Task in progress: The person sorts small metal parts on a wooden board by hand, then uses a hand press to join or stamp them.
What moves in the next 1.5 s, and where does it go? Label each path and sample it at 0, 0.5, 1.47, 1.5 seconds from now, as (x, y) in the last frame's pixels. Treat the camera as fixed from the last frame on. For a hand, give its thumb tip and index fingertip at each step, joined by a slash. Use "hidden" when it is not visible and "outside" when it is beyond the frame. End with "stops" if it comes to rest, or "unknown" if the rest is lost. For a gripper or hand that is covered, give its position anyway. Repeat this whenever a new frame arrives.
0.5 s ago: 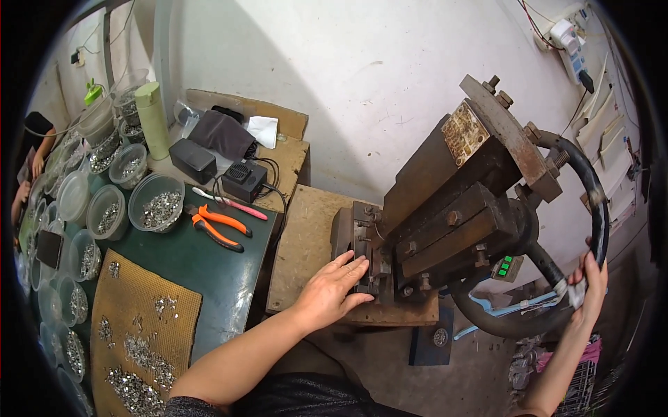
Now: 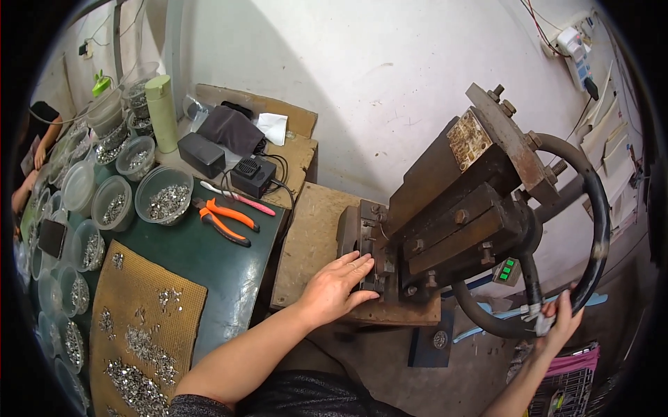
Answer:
left hand: (373, 297)/(370, 259) (376, 296)/(372, 260) (376, 279)/(357, 262) (371, 278)/(353, 263)
right hand: (565, 290)/(571, 280) (545, 307)/(553, 302) (554, 285)/(568, 273) (554, 286)/(567, 275)

